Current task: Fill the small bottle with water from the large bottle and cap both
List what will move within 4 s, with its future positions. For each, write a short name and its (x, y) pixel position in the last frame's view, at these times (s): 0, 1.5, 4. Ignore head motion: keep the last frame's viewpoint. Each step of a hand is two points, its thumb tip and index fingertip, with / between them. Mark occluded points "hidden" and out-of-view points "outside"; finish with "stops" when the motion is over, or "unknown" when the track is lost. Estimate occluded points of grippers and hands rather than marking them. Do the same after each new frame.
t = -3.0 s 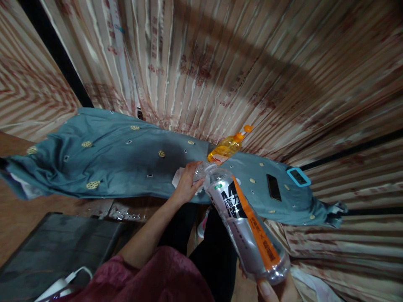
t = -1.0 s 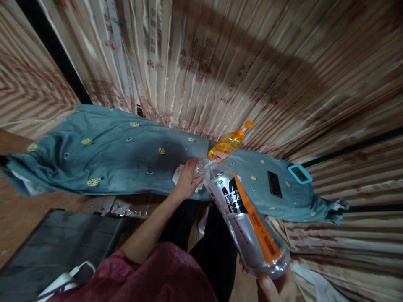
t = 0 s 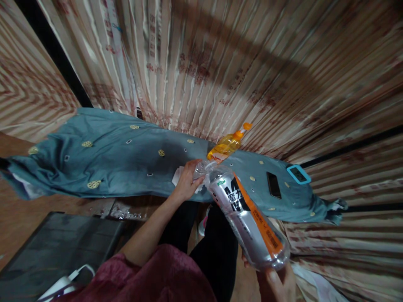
left hand: (204, 176)/(201, 162) (204, 174)/(202, 162) (180, 189)/(177, 179)

